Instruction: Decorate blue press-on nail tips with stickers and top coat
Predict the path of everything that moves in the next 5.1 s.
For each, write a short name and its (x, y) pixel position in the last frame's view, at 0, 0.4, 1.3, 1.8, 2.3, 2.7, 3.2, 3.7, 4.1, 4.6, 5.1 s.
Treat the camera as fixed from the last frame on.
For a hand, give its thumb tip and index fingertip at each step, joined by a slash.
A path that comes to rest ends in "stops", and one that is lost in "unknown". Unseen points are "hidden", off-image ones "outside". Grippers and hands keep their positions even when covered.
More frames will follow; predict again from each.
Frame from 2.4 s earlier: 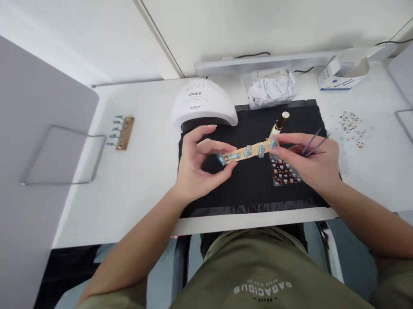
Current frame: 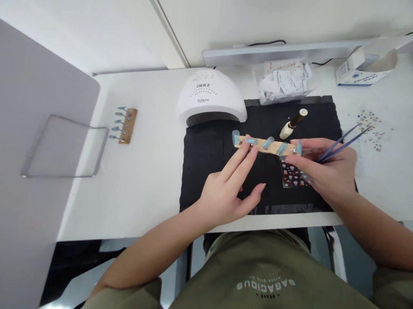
wooden nail stand with blue tips: (268, 146) (265, 150) (272, 143) (262, 155) (260, 158) (258, 158) (260, 161) (267, 158) (274, 154) (267, 155) (270, 153)
blue nail tip on metal holder: (299, 149) (294, 150) (305, 139) (294, 158) (292, 165) (289, 169) (292, 174) (302, 167) (311, 160) (301, 156) (304, 149)
blue tweezers: (342, 144) (338, 146) (351, 142) (345, 167) (337, 177) (335, 182) (344, 191) (348, 179) (352, 169) (349, 153) (348, 147)
left hand: (260, 184)/(265, 147) (260, 182)/(263, 142) (252, 174)/(261, 151) (249, 155)/(255, 142) (246, 155)/(247, 153) (244, 150)/(245, 152) (246, 156)/(246, 150) (246, 163)/(250, 154) (240, 155)/(234, 142) (242, 157)/(238, 152) (246, 163)/(242, 155)
right hand: (281, 157)/(289, 145) (280, 158)/(288, 145) (287, 153)/(296, 141) (276, 167)/(284, 154) (273, 172)/(280, 160) (272, 174)/(277, 161) (276, 179)/(281, 163) unknown

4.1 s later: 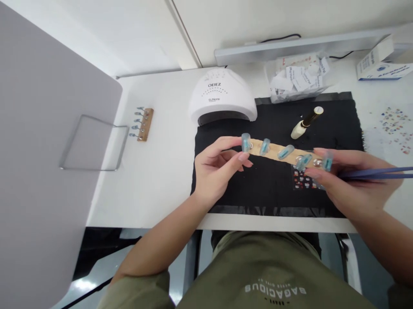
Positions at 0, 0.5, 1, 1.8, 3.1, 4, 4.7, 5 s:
wooden nail stand with blue tips: (285, 154) (277, 155) (280, 153) (281, 151) (289, 157) (290, 159) (281, 157) (271, 148)
blue nail tip on metal holder: (327, 161) (315, 157) (319, 149) (318, 134) (329, 137) (330, 139) (324, 148) (341, 140)
blue tweezers: (376, 173) (372, 156) (371, 148) (380, 177) (351, 197) hidden (391, 165) (411, 159)
left hand: (250, 154)/(244, 141) (252, 156)/(248, 151) (255, 163)/(252, 155) (265, 177)/(258, 158) (272, 185)/(268, 167) (273, 188)/(268, 170) (265, 175)/(259, 158) (258, 166)/(248, 151)
right hand: (298, 168)/(313, 149) (296, 162)/(308, 145) (298, 158)/(311, 138) (300, 161)/(310, 149) (286, 172)/(283, 164) unknown

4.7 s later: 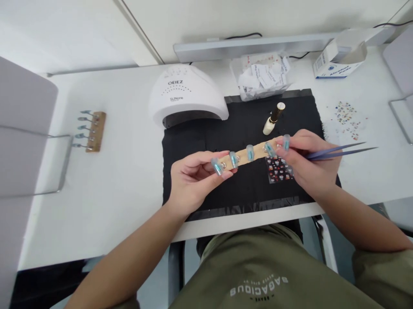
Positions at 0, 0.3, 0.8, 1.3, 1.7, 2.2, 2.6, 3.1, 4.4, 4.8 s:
wooden nail stand with blue tips: (250, 154) (240, 146) (201, 146) (174, 155) (168, 153) stops
blue nail tip on metal holder: (286, 142) (299, 134) (302, 133) (289, 142) (286, 141) (284, 145) (292, 136) (268, 155) (243, 155) (243, 154)
blue tweezers: (337, 152) (350, 145) (361, 143) (339, 155) (335, 153) (334, 155) (347, 149) (303, 149) (316, 137) (302, 143)
left hand: (235, 175)/(226, 159) (228, 166)/(216, 152) (192, 161)/(177, 152) (169, 166)/(153, 157) (156, 168)/(141, 161) unknown
right hand: (274, 150)/(274, 144) (284, 142)/(285, 138) (291, 139)/(292, 136) (279, 148)/(280, 145) (277, 147)/(277, 146) (279, 147)/(278, 150) (285, 143)/(284, 141) (264, 159)/(263, 156) (296, 138)/(316, 151) (288, 160)/(298, 150)

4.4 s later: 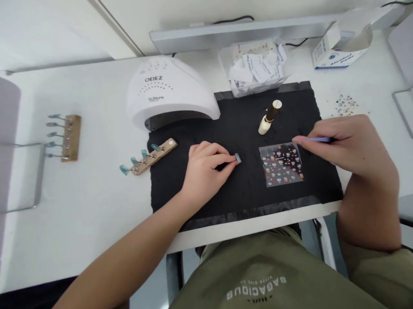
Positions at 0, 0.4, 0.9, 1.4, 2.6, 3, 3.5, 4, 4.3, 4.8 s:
blue tweezers: (318, 139) (301, 143) (297, 144) (324, 164) (289, 146) (288, 144) (299, 157) (288, 194) (294, 189) (284, 192)
nail sticker sheet: (281, 164) (281, 164) (286, 170) (288, 182) (259, 195) (257, 196) (251, 199) (245, 198) (240, 197) (246, 203)
left hand: (234, 158)/(235, 163) (232, 158)/(236, 161) (232, 159)/(238, 161) (224, 158)/(229, 157) (255, 197)/(257, 196) (254, 202)/(257, 198) (253, 191)/(253, 191) (254, 189)/(253, 188) (250, 194)/(261, 190) (255, 188)/(252, 188)
right hand: (295, 140)/(317, 153) (286, 161)/(297, 150) (289, 168)/(296, 150) (305, 179)/(311, 175) (258, 183)/(265, 172) (257, 188)/(266, 170) (253, 186)/(261, 178) (253, 188)/(246, 190) (256, 184)/(254, 184) (254, 184)/(250, 187)

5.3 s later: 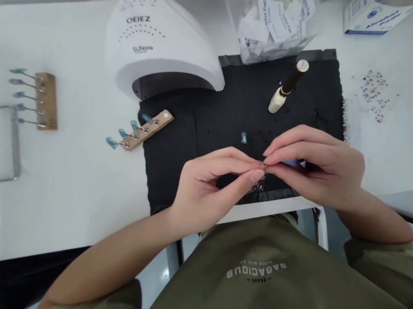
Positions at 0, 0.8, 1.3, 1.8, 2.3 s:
blue tweezers: (294, 163) (310, 181) (308, 183) (312, 181) (320, 180)
left hand: (267, 174)/(275, 179) (263, 166)/(271, 167) (263, 163)/(263, 171) (262, 162)/(263, 171) (265, 166)/(266, 168)
right hand: (264, 165)/(263, 171) (267, 163)/(263, 168) (266, 169)/(255, 176) (270, 169)/(264, 184) (270, 166)/(265, 174)

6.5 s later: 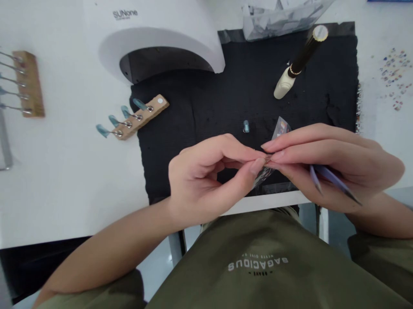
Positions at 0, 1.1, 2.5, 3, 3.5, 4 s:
blue tweezers: (329, 180) (328, 193) (327, 193) (325, 190) (315, 183) (317, 187)
nail sticker sheet: (270, 155) (279, 142) (279, 137) (278, 137) (277, 136) (280, 134)
left hand: (265, 168)/(271, 172) (264, 170)/(266, 167) (263, 164)/(265, 170) (261, 166)/(273, 168) (258, 158)/(264, 159) (263, 172)/(268, 168)
right hand: (273, 165)/(268, 182) (273, 162)/(269, 173) (276, 167)/(269, 175) stops

